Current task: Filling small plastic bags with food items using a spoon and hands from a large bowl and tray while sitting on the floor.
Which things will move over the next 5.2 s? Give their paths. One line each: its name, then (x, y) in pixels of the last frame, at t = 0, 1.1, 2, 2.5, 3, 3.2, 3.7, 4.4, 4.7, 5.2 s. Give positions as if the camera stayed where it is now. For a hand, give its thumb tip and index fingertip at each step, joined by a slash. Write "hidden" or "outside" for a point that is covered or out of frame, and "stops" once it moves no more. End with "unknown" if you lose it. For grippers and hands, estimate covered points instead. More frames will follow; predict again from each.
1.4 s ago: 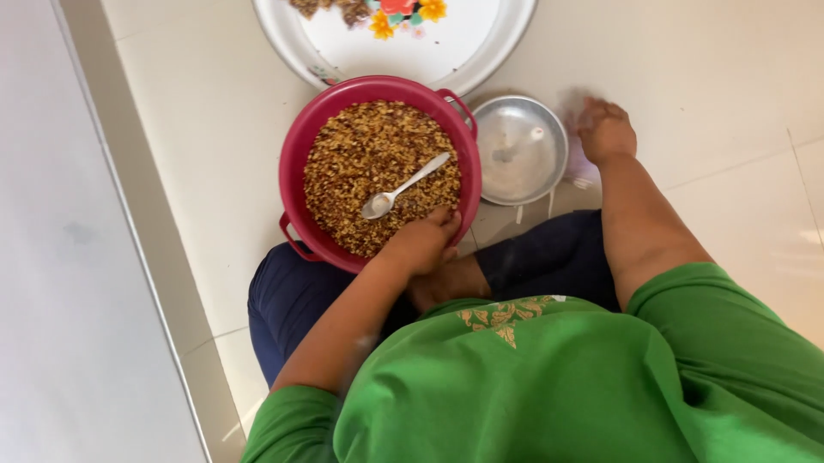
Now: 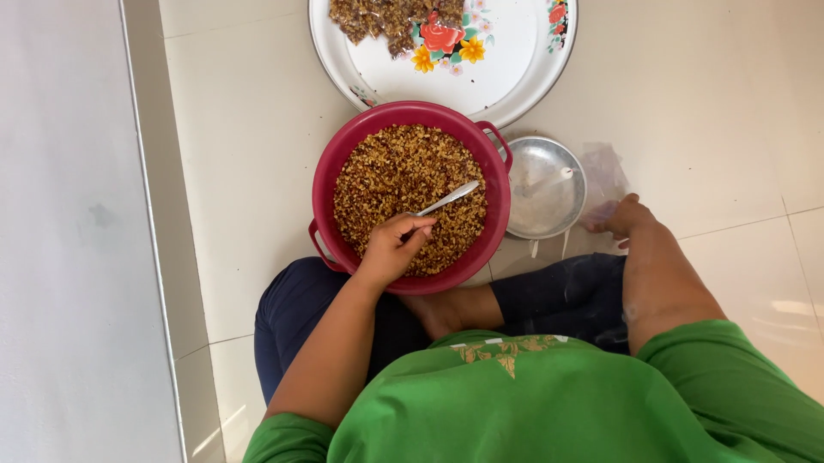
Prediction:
small clear plastic bag: hidden hidden (632, 154) (454, 215) (447, 232) (440, 228) (443, 232) (429, 239) (426, 218) (432, 224)
left hand: (423, 230)/(434, 221) (414, 227)/(424, 219) (460, 206)/(467, 172) (439, 209)/(436, 191) (435, 213)/(434, 206) (437, 210)/(434, 208) (429, 203)/(439, 204) (431, 200)/(437, 201) (428, 224)/(447, 170) (454, 241)/(452, 203)
right hand: (590, 225)/(624, 211) (577, 257)/(597, 245) (632, 180)/(648, 156) (457, 231)/(459, 202) (444, 212)/(440, 200) (447, 214)/(442, 206) (444, 218)/(437, 202) (443, 225)/(443, 218) (443, 217)/(450, 215) (436, 241)/(447, 229)

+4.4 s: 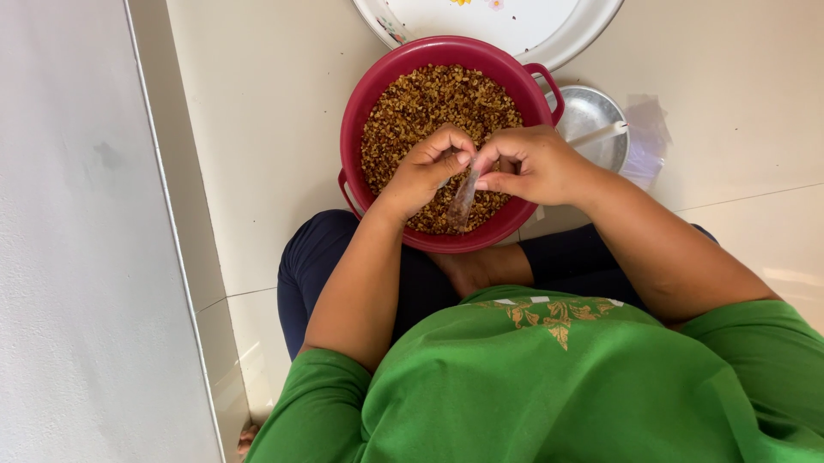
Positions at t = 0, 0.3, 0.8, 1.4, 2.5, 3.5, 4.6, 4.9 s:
small clear plastic bag: (465, 194) (464, 170) (468, 179) (463, 160) (462, 147) (476, 149) (484, 160) (480, 170)
left hand: (466, 153)/(473, 153) (472, 175)/(486, 119) (488, 198)/(489, 156) (492, 180)/(478, 135) (482, 158)/(471, 122) (485, 158)/(490, 149) (479, 170)/(478, 167) (476, 165)/(484, 166)
right hand: (482, 179)/(484, 171) (482, 170)/(491, 168) (475, 196)/(485, 183) (478, 185)/(472, 162) (519, 115)/(512, 108) (500, 153)/(504, 131) (496, 164)/(502, 167) (500, 173)/(500, 165)

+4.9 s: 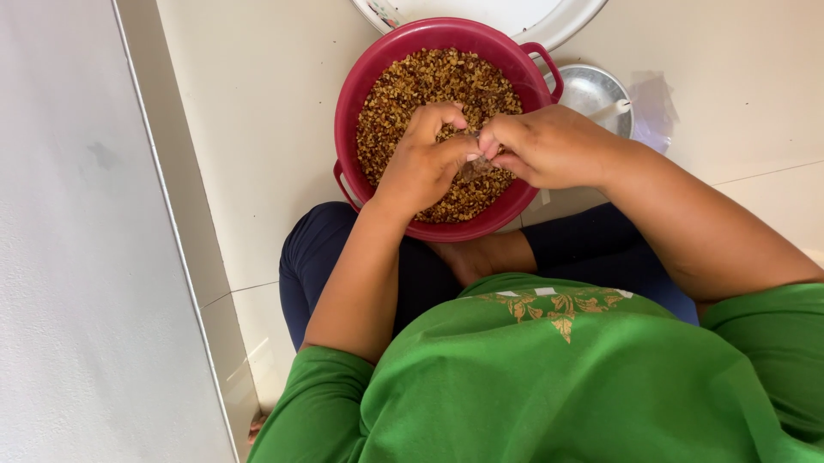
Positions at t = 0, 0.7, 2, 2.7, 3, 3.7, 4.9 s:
metal spoon: (473, 140) (473, 140) (473, 140) (488, 134) (492, 132) (476, 127) (587, 94)
small clear plastic bag: (476, 157) (468, 152) (466, 148) (466, 144) (464, 140) (456, 137) (455, 135)
left hand: (472, 151)/(481, 152) (489, 177)/(486, 102) (487, 164)/(483, 135) (484, 160)/(483, 131) (481, 152)/(479, 123) (478, 145)/(472, 117) (473, 149)/(469, 118)
right hand: (498, 159)/(497, 151) (486, 162)/(489, 163) (522, 106)/(516, 106) (502, 138)/(500, 126) (507, 133)/(507, 121) (482, 120)/(480, 128) (652, 66)/(654, 59)

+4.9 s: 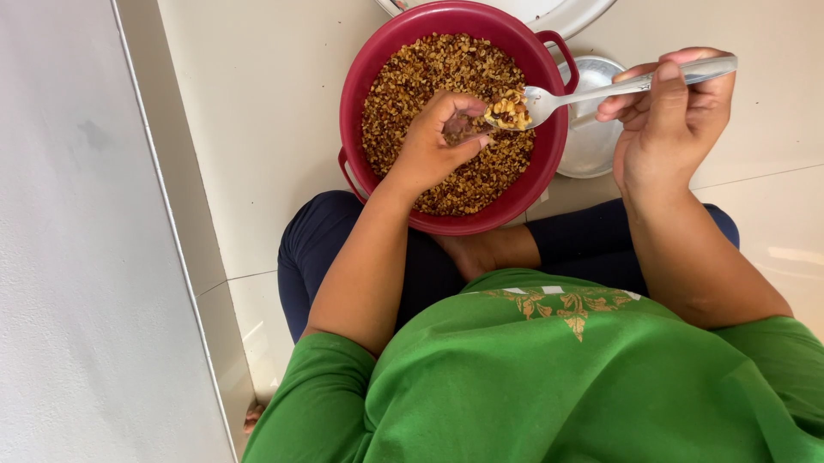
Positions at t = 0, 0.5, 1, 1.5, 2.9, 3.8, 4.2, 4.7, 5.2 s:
metal spoon: (605, 91) (606, 97) (605, 101) (589, 108) (541, 164) (604, 37) (596, 33) (591, 28) (588, 30)
small clear plastic bag: (466, 127) (467, 129) (469, 130) (471, 132) (462, 108) (487, 131) stops
left hand: (483, 142)/(482, 110) (487, 146)/(484, 111) (487, 149)/(487, 110) (482, 152)/(488, 113) (476, 139)/(476, 102) (492, 168)/(496, 132) (496, 172)/(499, 137) stops
right hand: (674, 66)/(677, 59) (660, 74)/(669, 63) (656, 79)/(666, 65) (625, 92)/(641, 65) (571, 152)/(573, 150) outside outside outside outside

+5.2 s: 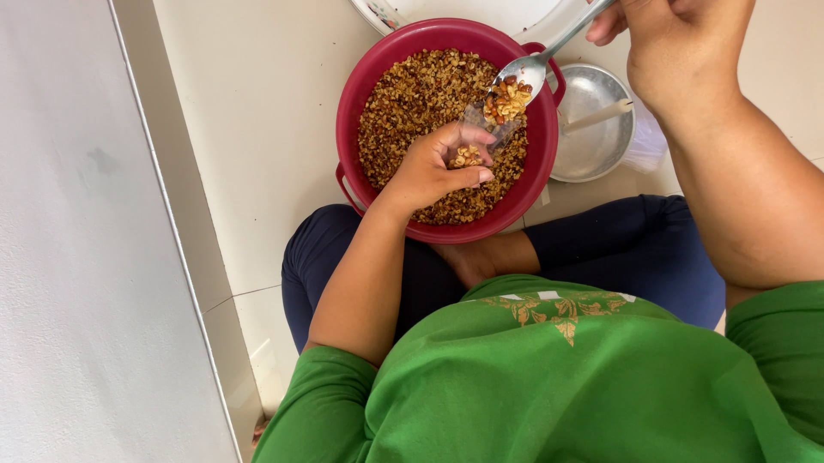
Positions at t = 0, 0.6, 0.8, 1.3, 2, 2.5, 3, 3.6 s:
metal spoon: (564, 36) (562, 38) (561, 38) (556, 38) (581, 68) (508, 117) (483, 142) (506, 127)
small clear plastic bag: (480, 139) (481, 140) (482, 140) (485, 138) (464, 131) (452, 109) (448, 101) (443, 104)
left hand: (486, 178)/(490, 143) (487, 179)/(492, 144) (487, 180)/(493, 145) (489, 180)/(493, 144) (481, 166)/(485, 131) (464, 140)/(467, 100) (457, 130)/(460, 89) (446, 122)/(449, 92)
right hand: outside outside outside outside (622, 60)/(658, 34) (526, 107)/(532, 106) (504, 127)/(508, 124) (533, 102)/(537, 91)

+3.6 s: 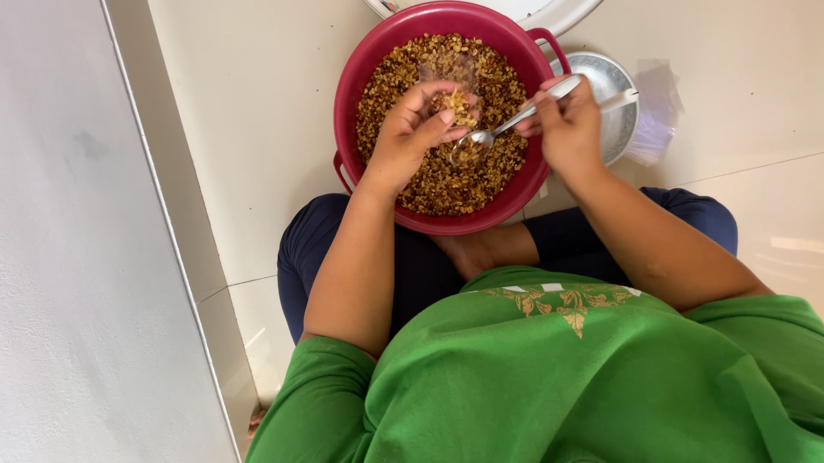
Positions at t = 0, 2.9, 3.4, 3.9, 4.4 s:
metal spoon: (512, 121) hidden hidden (574, 34) (574, 61)
small clear plastic bag: (451, 95) (496, 132) stops
left hand: (453, 113)/(457, 82) (479, 160)/(487, 128) (480, 161)/(492, 129) (489, 172)/(495, 133) (490, 163)/(493, 126)

